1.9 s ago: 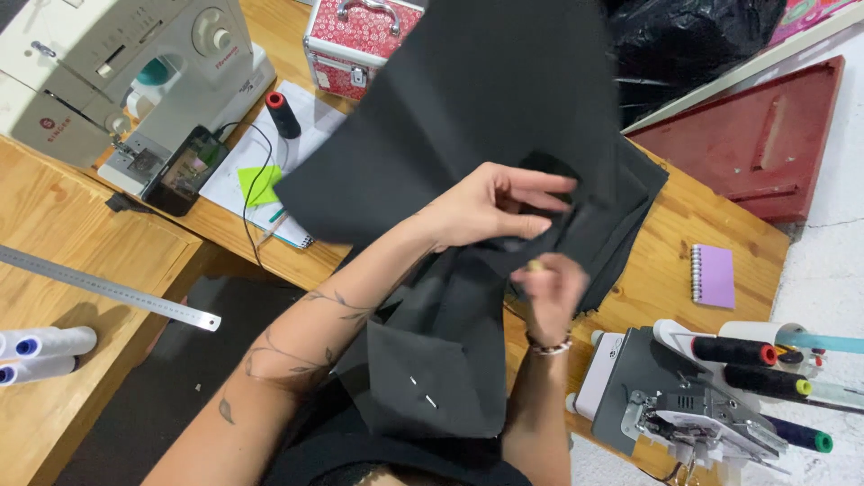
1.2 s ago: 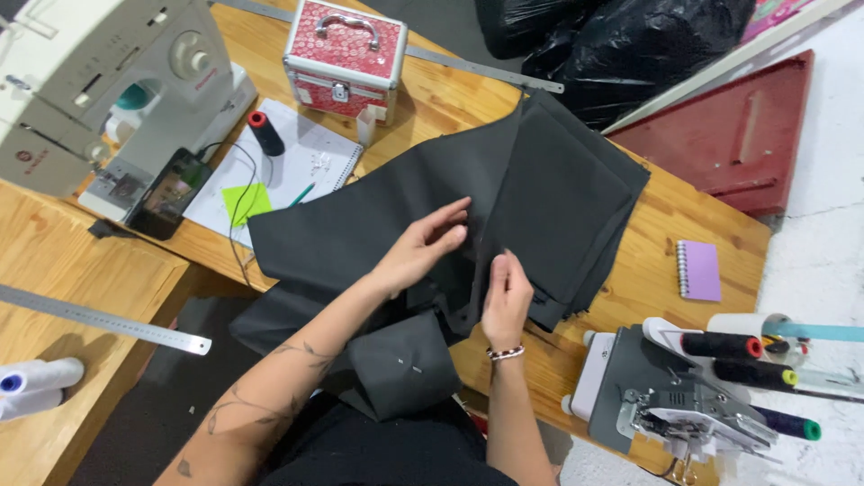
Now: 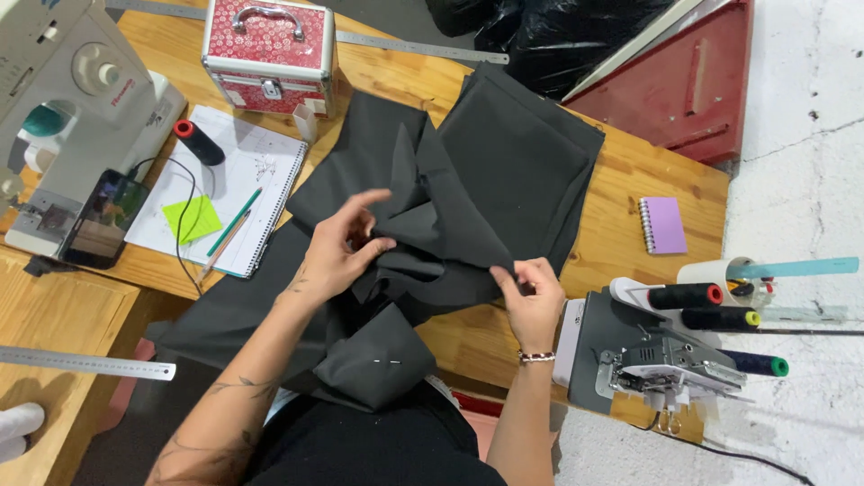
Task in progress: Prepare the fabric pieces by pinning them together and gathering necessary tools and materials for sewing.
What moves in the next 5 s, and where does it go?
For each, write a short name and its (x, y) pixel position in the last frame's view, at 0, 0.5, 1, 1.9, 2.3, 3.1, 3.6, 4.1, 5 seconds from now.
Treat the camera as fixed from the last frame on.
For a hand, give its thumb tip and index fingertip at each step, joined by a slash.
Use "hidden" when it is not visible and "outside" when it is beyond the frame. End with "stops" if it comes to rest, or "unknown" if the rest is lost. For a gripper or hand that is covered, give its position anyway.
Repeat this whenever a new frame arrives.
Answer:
black pinned fabric piece: (385, 257) (379, 266) (364, 268) (355, 268) (346, 262) (355, 261) (350, 278) (353, 287) (317, 273)
small yellow-tipped sewing tool: (527, 286) (533, 278) (502, 253) (500, 255) (486, 248) (486, 286) (470, 299) stops
left hand: (389, 240)/(384, 196) (375, 263)/(372, 245) (425, 236)/(417, 196) (369, 351)/(366, 332) (381, 332)/(380, 308) (348, 173)/(346, 163) (382, 206)/(384, 185) (406, 210)/(418, 195) (409, 227)/(429, 211)
right hand: (495, 268)/(503, 272) (498, 262)/(507, 275) (474, 229)/(478, 236) (484, 231)/(479, 237) (468, 221)/(462, 225) (474, 283)/(475, 278) (495, 262)/(492, 256) (440, 200)/(440, 203) (450, 214)/(451, 227)

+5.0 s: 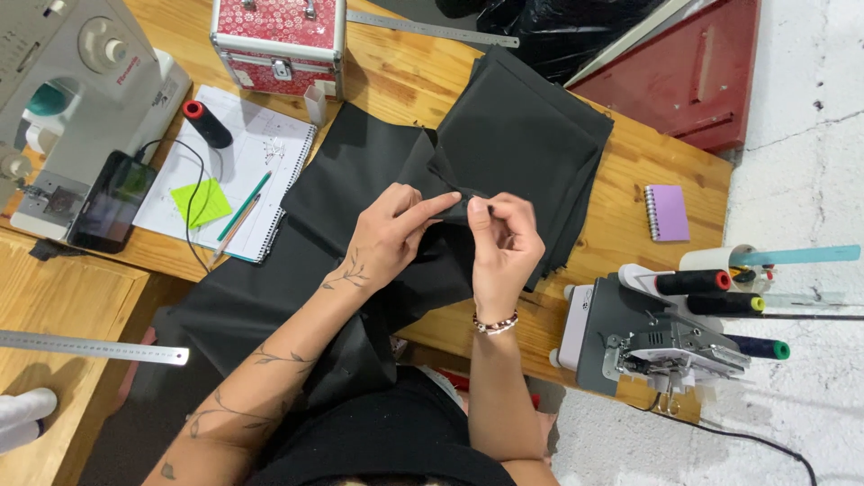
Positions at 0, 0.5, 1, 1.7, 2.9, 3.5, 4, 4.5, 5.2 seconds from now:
black pinned fabric piece: (344, 257) (340, 275) (367, 277) (378, 274) (377, 261) (364, 259) (368, 281) (370, 280) (348, 265)
left hand: (433, 211)/(455, 196) (418, 203)/(440, 184) (400, 221)/(415, 222) (432, 260)/(410, 250) (422, 221)/(412, 207) (431, 299)/(428, 283) (457, 282)/(452, 242) (461, 268)/(470, 265) (441, 264)/(444, 261)
right hand: (477, 199)/(477, 212) (465, 209)/(490, 188) (472, 230)/(460, 233) (461, 236)/(461, 239) (390, 287)/(398, 288) (435, 280)/(450, 246) (443, 264)/(461, 236) (472, 269)/(488, 255) (455, 262)/(459, 248)

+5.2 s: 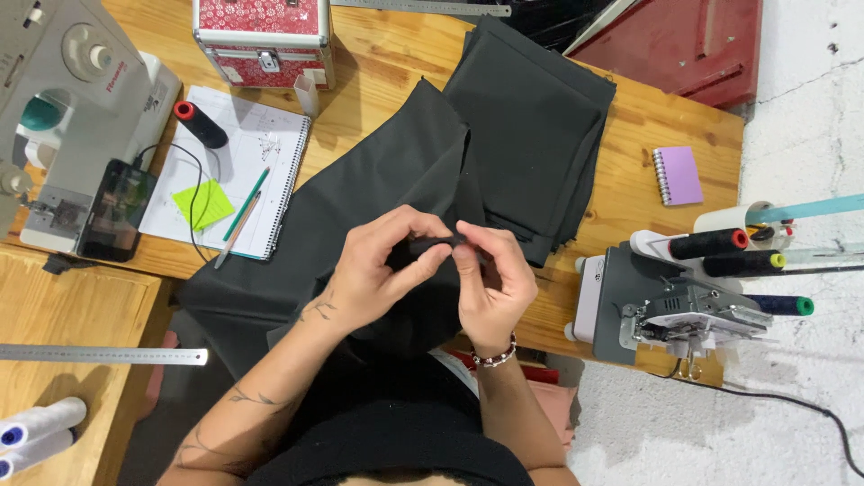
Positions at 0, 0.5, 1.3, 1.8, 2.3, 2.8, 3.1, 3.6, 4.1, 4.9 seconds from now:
black pinned fabric piece: (351, 250) (354, 236) (385, 274) (390, 266) (388, 251) (386, 244) (387, 235) (376, 232) (358, 232) (361, 238)
left hand: (445, 242)/(448, 238) (439, 257)/(445, 248) (447, 238)/(445, 228) (457, 223)/(448, 218) (412, 206)/(417, 196) (401, 205)/(405, 197) (412, 216)/(409, 177) (466, 203)/(472, 197) (453, 203)/(457, 192) (462, 208)/(466, 195)
right hand: (460, 239)/(463, 225) (469, 228)/(468, 225) (476, 235)/(489, 221) (480, 246)/(492, 217) (501, 220)/(501, 218) (501, 212)/(496, 206) (500, 209)/(491, 204) (478, 204)/(488, 168) (461, 181)/(460, 173) (472, 179)/(474, 173)

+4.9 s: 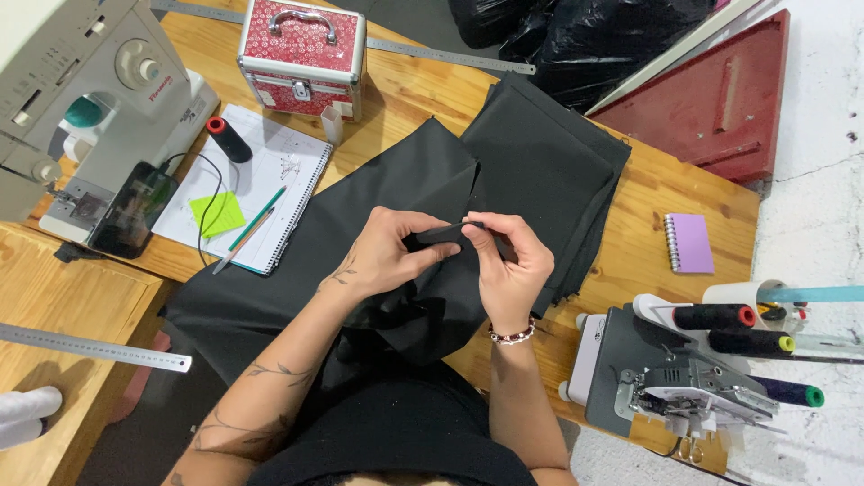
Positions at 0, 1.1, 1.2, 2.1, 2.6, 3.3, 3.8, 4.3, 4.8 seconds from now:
black pinned fabric piece: (351, 263) (364, 264) (364, 265) (367, 265) (379, 260) (319, 266) (312, 267) (322, 265) (364, 259)
left hand: (456, 247)/(461, 234) (451, 257)/(457, 244) (453, 256)/(454, 242) (454, 258)/(462, 236) (427, 270)/(435, 252) (395, 284)/(395, 281) (383, 269)/(386, 253) (416, 252)/(415, 239) (457, 265)/(455, 250)
right hand: (467, 219)/(470, 213) (474, 221)/(478, 214) (473, 220)/(479, 215) (476, 222)/(481, 217) (530, 203)/(528, 194) (314, 175)/(313, 172) (313, 175)/(318, 170) (341, 121)/(340, 107) (469, 259)/(474, 259)

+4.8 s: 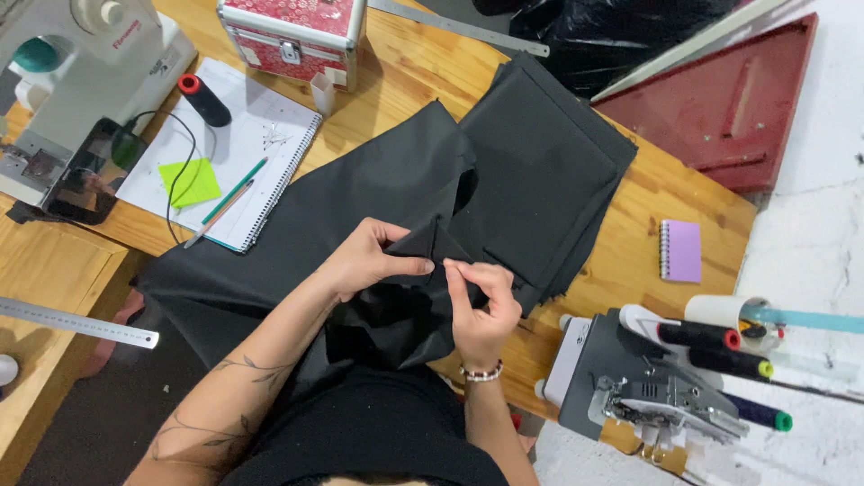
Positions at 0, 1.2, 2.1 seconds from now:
right hand: (450, 267)/(455, 268) (446, 268)/(453, 270) (439, 270)/(435, 278)

